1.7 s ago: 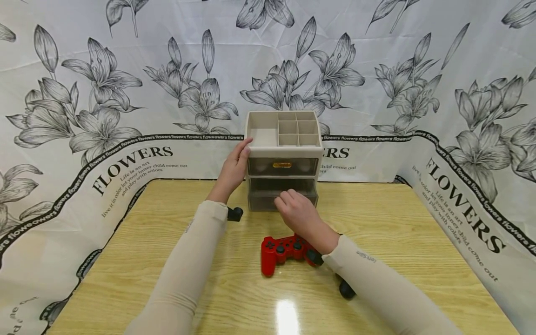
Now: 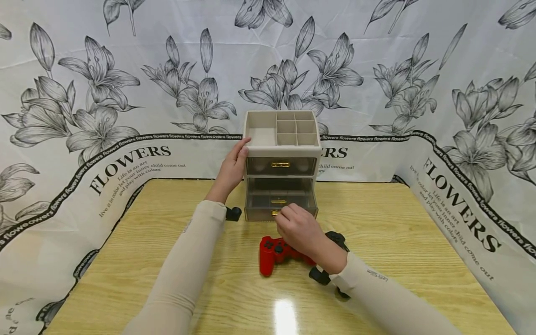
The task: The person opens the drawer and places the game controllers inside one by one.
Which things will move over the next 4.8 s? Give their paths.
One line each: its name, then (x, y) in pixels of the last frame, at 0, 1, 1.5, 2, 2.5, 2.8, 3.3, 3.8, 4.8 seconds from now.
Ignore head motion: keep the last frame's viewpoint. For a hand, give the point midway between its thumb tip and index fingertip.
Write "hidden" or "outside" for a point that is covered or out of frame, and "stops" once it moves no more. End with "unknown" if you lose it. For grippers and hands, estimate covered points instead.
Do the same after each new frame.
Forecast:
red game controller: (285, 250) (285, 250) (281, 251) (282, 250) (282, 253) (281, 253) (280, 251) (280, 242) (280, 214)
right hand: (288, 220) (281, 240) (284, 244) (288, 246) (288, 249) (287, 249) (286, 247) (285, 238) (288, 210)

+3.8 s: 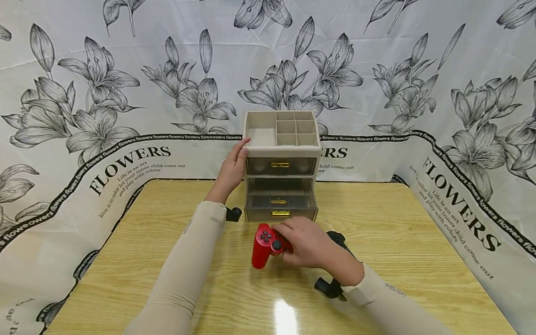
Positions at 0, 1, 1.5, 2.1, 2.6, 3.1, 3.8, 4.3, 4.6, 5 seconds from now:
red game controller: (280, 242) (280, 214) (281, 201) (281, 190) (280, 184) (279, 185) (278, 190) (278, 191) stops
right hand: (285, 238) (288, 210) (290, 197) (291, 187) (288, 181) (286, 182) (285, 187) (285, 190) stops

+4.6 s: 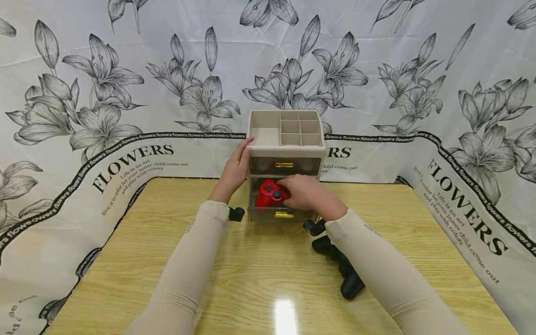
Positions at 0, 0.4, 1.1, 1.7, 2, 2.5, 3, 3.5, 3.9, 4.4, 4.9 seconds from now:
right hand: (289, 193) (289, 194) (289, 194) (294, 194) (294, 196) (294, 203) (293, 212) (292, 214) (294, 212) (293, 214) (293, 209)

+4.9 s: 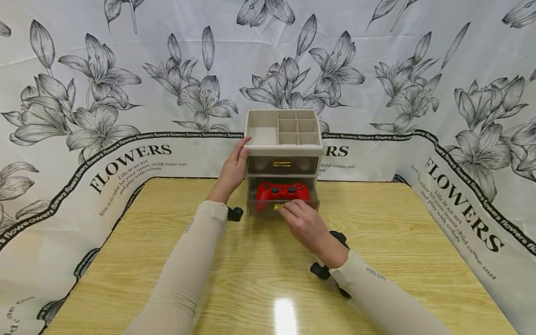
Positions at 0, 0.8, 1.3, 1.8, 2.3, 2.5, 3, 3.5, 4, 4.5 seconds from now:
smoky translucent drawer with gold handle: (281, 207) (281, 192) (280, 186) stops
right hand: (290, 208) (291, 193) (289, 188) (290, 183) (290, 183) (290, 184) (288, 195) (286, 200) stops

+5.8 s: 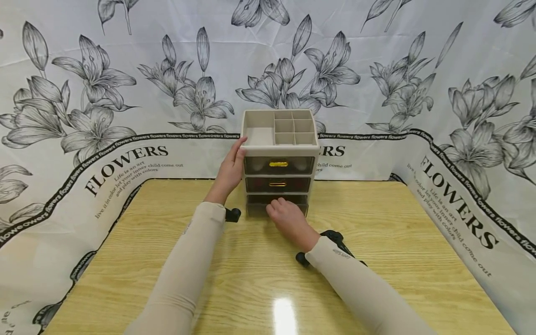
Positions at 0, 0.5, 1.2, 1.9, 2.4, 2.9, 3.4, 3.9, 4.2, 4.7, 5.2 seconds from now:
smoky translucent drawer with gold handle: (276, 209) (277, 216) (277, 224) (277, 230) stops
black game controller: (341, 248) (341, 248) (341, 248) (341, 248) (341, 248) (341, 248) (341, 248) (341, 248) (335, 259) stops
right hand: (283, 208) (282, 213) (283, 223) (284, 230) (285, 234) (297, 234) (309, 234) (321, 235) (328, 237) (334, 240) (338, 243)

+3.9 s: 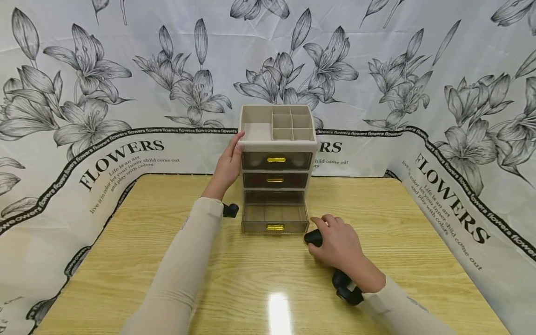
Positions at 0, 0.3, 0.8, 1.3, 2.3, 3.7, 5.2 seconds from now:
black game controller: (336, 255) (335, 253) (335, 253) (335, 252) (338, 236) (325, 200) (286, 188)
right hand: (319, 230) (325, 233) (331, 236) (335, 238) (337, 224) (326, 192) (287, 183)

